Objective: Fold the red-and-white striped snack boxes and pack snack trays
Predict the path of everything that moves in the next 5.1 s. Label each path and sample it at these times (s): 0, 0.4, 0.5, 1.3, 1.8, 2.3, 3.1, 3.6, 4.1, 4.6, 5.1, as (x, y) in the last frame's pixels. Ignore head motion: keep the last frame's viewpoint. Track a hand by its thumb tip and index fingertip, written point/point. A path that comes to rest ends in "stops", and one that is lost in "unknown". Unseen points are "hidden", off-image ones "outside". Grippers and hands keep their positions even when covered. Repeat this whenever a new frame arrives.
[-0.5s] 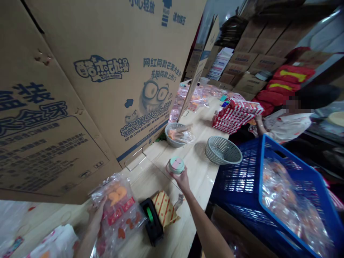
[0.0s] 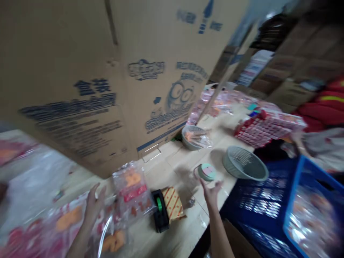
clear plastic snack tray: (133, 192) (133, 192) (133, 192) (126, 197) (122, 197) (130, 196) (119, 204) (114, 206) (81, 230) stops
clear plastic snack tray: (113, 235) (108, 244) (106, 238) (99, 251) (99, 251) (103, 239) hidden hidden hidden hidden hidden
assembled striped snack box with window: outside outside outside outside outside outside outside outside outside outside (89, 251)
stack of small flat striped box blanks: hidden (63, 237) (63, 237) outside outside stops
right hand: (202, 179)/(221, 177) (111, 225)/(112, 214) (94, 236)/(96, 224) (131, 196)/(132, 190) (132, 196)/(135, 181) (137, 191)/(141, 178) unknown

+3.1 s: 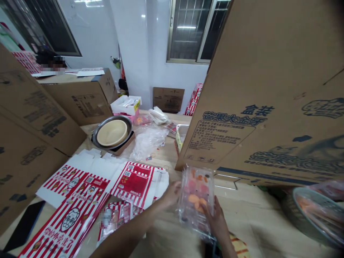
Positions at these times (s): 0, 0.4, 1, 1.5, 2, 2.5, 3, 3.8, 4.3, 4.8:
clear plastic snack tray: (197, 199) (194, 197) (182, 193) stops
assembled striped snack box with window: (119, 219) (123, 221) (133, 227) (123, 237) (164, 208) (168, 192) (168, 193) (171, 190) (168, 192) (169, 194)
stack of small flat striped box blanks: (140, 183) (140, 183) (140, 183) (140, 183) (140, 183) (135, 180) (136, 179) (131, 192) (146, 200) (150, 202)
left hand: (179, 189)/(181, 182) (113, 199)/(115, 198) (124, 213)/(124, 204) (119, 210)/(123, 205) (129, 199)/(132, 203) (127, 190)/(129, 190) (130, 182)/(135, 184) (126, 191)/(128, 192) (146, 184)/(147, 185) unknown

